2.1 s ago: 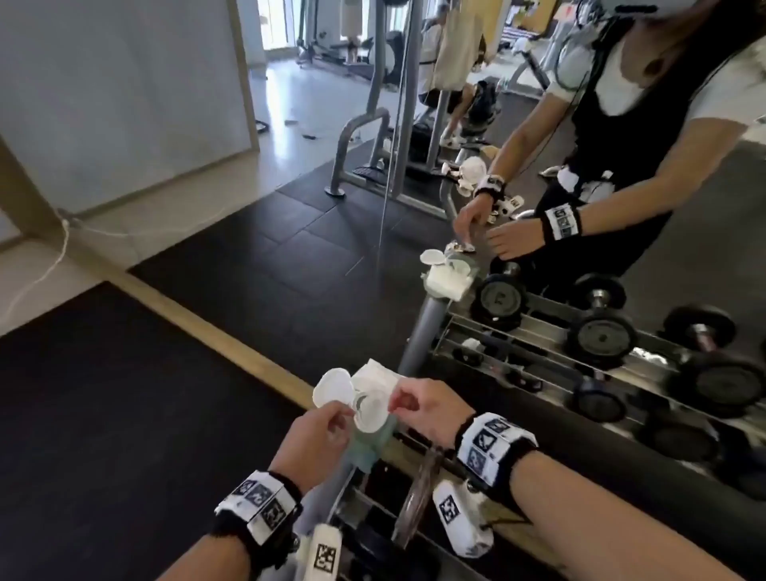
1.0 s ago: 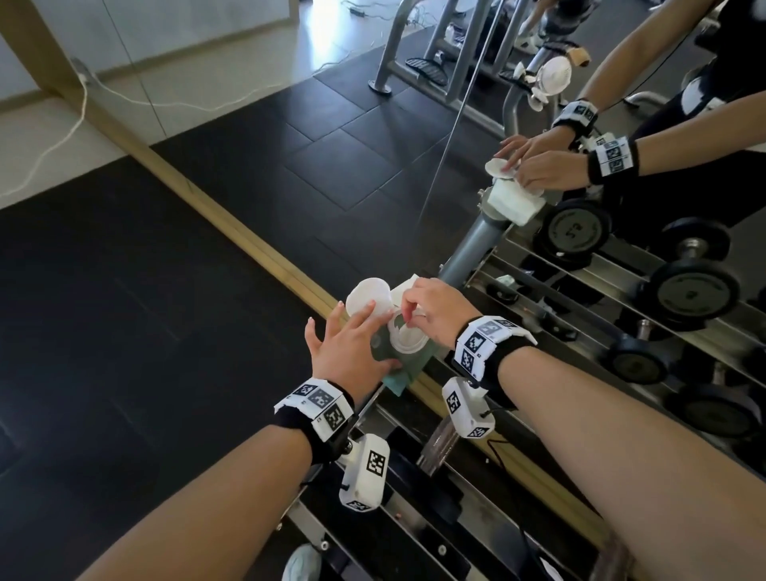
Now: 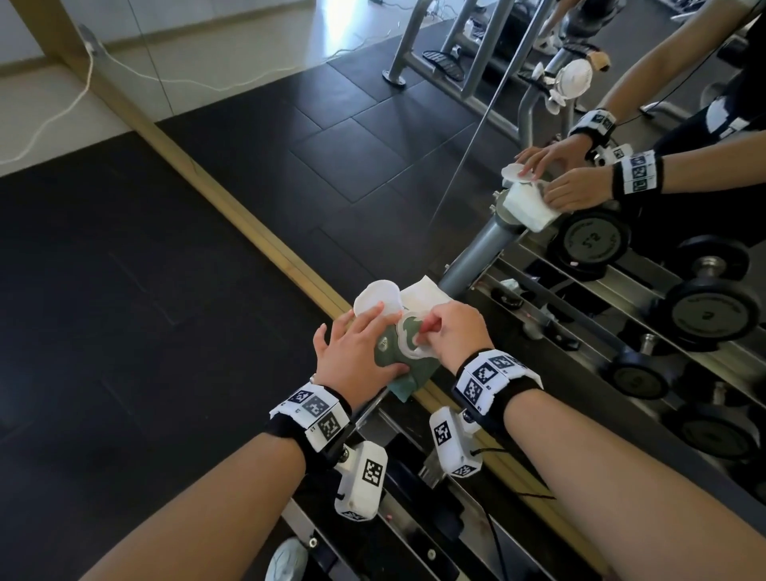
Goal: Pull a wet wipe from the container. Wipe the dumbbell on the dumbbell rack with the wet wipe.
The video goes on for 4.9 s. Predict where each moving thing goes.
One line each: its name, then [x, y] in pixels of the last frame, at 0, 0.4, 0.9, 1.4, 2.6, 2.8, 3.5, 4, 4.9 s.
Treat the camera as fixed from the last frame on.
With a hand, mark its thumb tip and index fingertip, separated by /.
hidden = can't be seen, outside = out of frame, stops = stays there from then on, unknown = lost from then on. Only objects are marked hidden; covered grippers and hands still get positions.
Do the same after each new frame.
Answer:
white wet wipe: hidden hidden hidden [416, 339] [455, 306] [497, 308] [599, 486] [548, 484] [550, 500]
left hand: [406, 367]/[397, 312] [423, 372]/[401, 312] [425, 369]/[408, 309] [425, 369]/[408, 310] [428, 358]/[406, 309] [432, 365]/[407, 306] [569, 480]/[567, 475] [538, 422]/[537, 431] [498, 428]/[504, 420]
right hand: [419, 337]/[419, 336] [423, 336]/[421, 336] [421, 336]/[423, 333] [420, 332]/[417, 333] [494, 284]/[499, 284] [522, 300]/[526, 303] [607, 445]/[615, 453] [588, 501]/[591, 504] [562, 476]/[573, 488]

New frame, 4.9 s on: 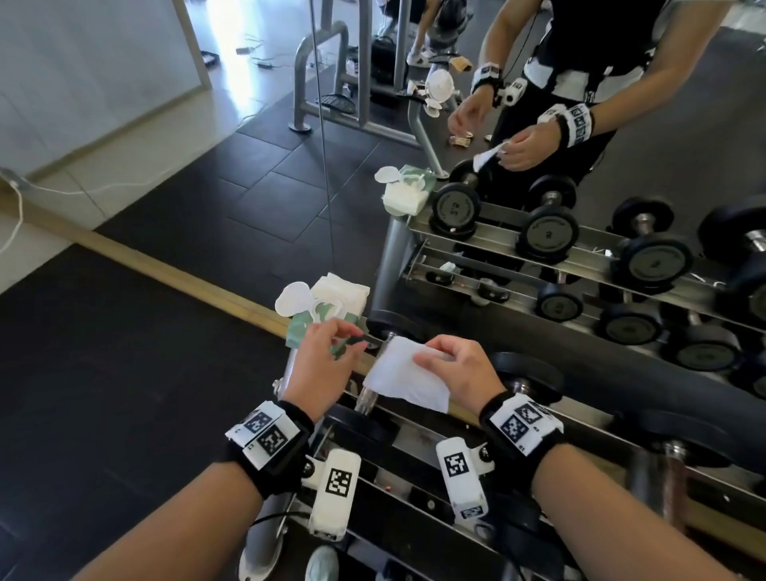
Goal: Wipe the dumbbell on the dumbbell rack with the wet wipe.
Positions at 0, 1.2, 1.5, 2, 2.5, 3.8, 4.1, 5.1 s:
white wet wipe: [408, 375] [364, 326] [377, 367] [361, 382] hidden hidden [366, 380] [364, 374]
left hand: [363, 342]/[362, 335] [345, 408]/[327, 390] [344, 408]/[331, 396] stops
right hand: [412, 358]/[419, 362] [378, 321]/[359, 318] [386, 371]/[367, 364] [391, 392]/[350, 394] [391, 391]/[355, 389] [380, 392]/[349, 394] [382, 379]/[364, 384] [385, 394]/[348, 395]

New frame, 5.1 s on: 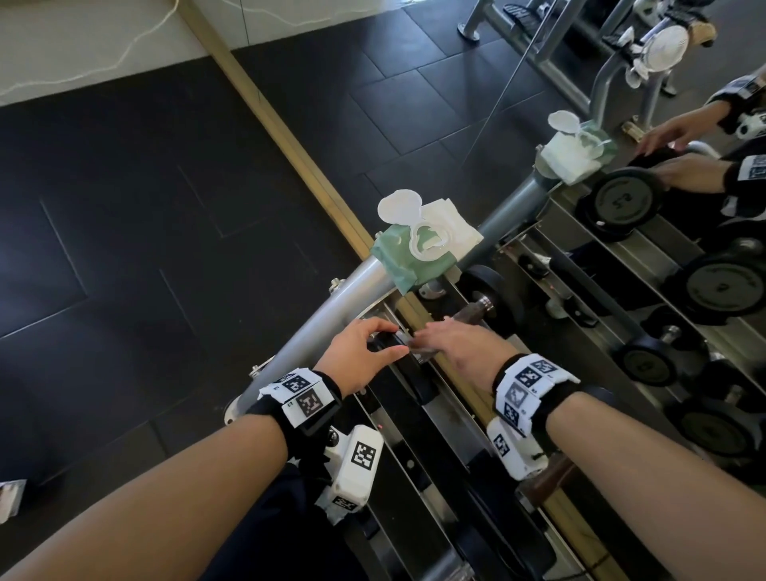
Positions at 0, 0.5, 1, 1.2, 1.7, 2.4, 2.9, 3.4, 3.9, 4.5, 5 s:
white wet wipe: [438, 323] [440, 320] [461, 307] [449, 322] [497, 360] [455, 346] [457, 344] [478, 320] [483, 333] [487, 321] [482, 352]
right hand: [447, 355]/[409, 334] [479, 340]/[437, 309] [498, 340]/[457, 299] [468, 366]/[441, 325] [514, 366]/[509, 339] [448, 346]/[443, 330] [449, 353]/[449, 328] [467, 342]/[463, 315] [484, 340]/[480, 317] [480, 341]/[476, 314] [487, 349]/[477, 333]

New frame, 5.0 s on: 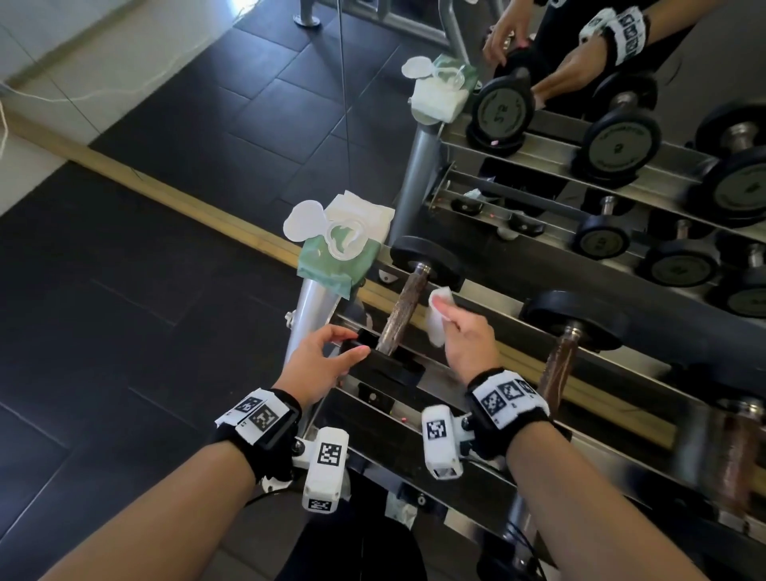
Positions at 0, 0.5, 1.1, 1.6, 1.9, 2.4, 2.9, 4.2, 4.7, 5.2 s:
white wet wipe: [438, 315] [419, 347] [420, 317] [417, 319] [425, 308] [416, 324] [410, 342] [577, 379] [584, 360] [563, 329]
left hand: [364, 348]/[357, 336] [364, 348]/[356, 338] [365, 349]/[358, 337] [365, 350]/[359, 338] [366, 350]/[359, 338] [370, 348]/[359, 336] [368, 347]/[356, 339] [494, 392]/[493, 378] [537, 434]/[508, 404] [535, 434]/[508, 408]
right hand: [440, 311]/[425, 300] [428, 344]/[408, 332] [423, 308]/[428, 292] [426, 318]/[423, 308] [431, 301]/[430, 294] [422, 323]/[420, 316] [424, 340]/[419, 334] [594, 361]/[586, 351] [600, 345]/[577, 340] [584, 319]/[556, 322]

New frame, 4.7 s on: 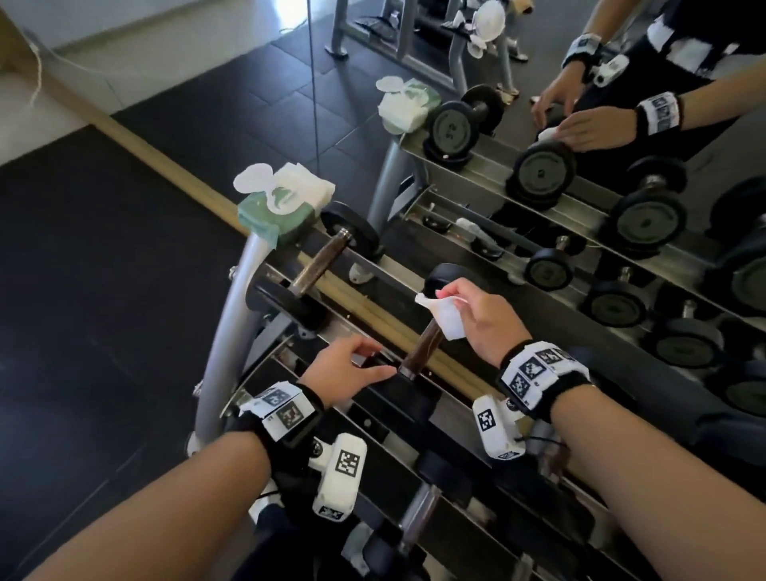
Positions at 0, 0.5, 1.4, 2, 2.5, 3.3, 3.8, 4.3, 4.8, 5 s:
white wet wipe: [444, 314] [427, 282] [401, 351] [421, 316] [429, 314] [424, 332] [470, 370] [450, 347] [457, 355] [454, 323]
right hand: [456, 302]/[442, 298] [442, 275]/[424, 276] [434, 380]/[393, 361] [453, 338]/[420, 314] [458, 349]/[428, 317] [441, 368]/[424, 338] [490, 358]/[473, 354] [453, 341]/[452, 323] [469, 349]/[456, 335] [447, 345]/[440, 320]

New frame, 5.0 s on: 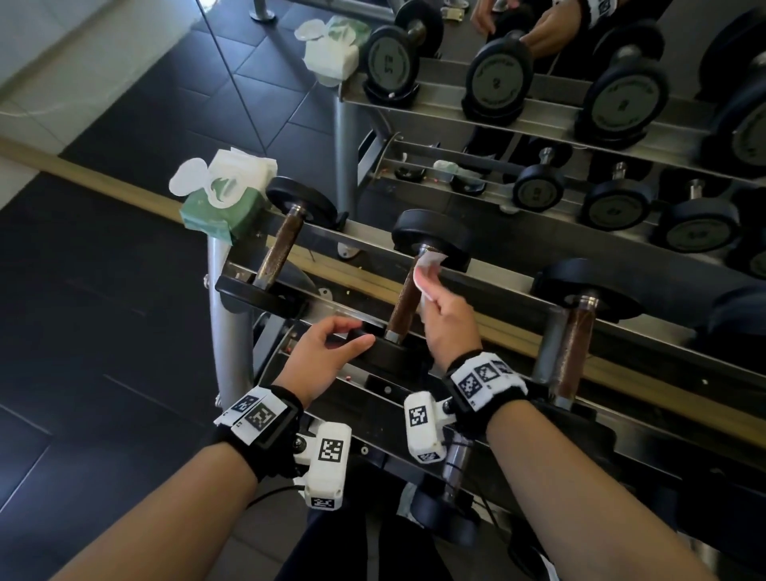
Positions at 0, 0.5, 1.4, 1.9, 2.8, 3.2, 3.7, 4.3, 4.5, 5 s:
white wet wipe: [427, 271] [445, 307] [427, 276] [414, 321] [394, 302] [396, 290] [367, 263] [378, 281] [381, 287] [389, 301]
left hand: [372, 340]/[365, 324] [369, 340]/[364, 327] [369, 339]/[363, 324] [370, 340]/[363, 324] [368, 339]/[356, 319] [365, 340]/[343, 316] [364, 341]/[345, 318] [365, 342]/[342, 316] [364, 343]/[342, 314] [363, 343]/[336, 311]
right hand: [426, 296]/[413, 272] [458, 303]/[438, 291] [437, 297]/[419, 272] [436, 316]/[412, 325] [408, 280]/[387, 294] [413, 306]/[390, 305] [387, 250]/[377, 259] [404, 316]/[386, 317] [404, 315]/[391, 315] [401, 308]/[386, 302]

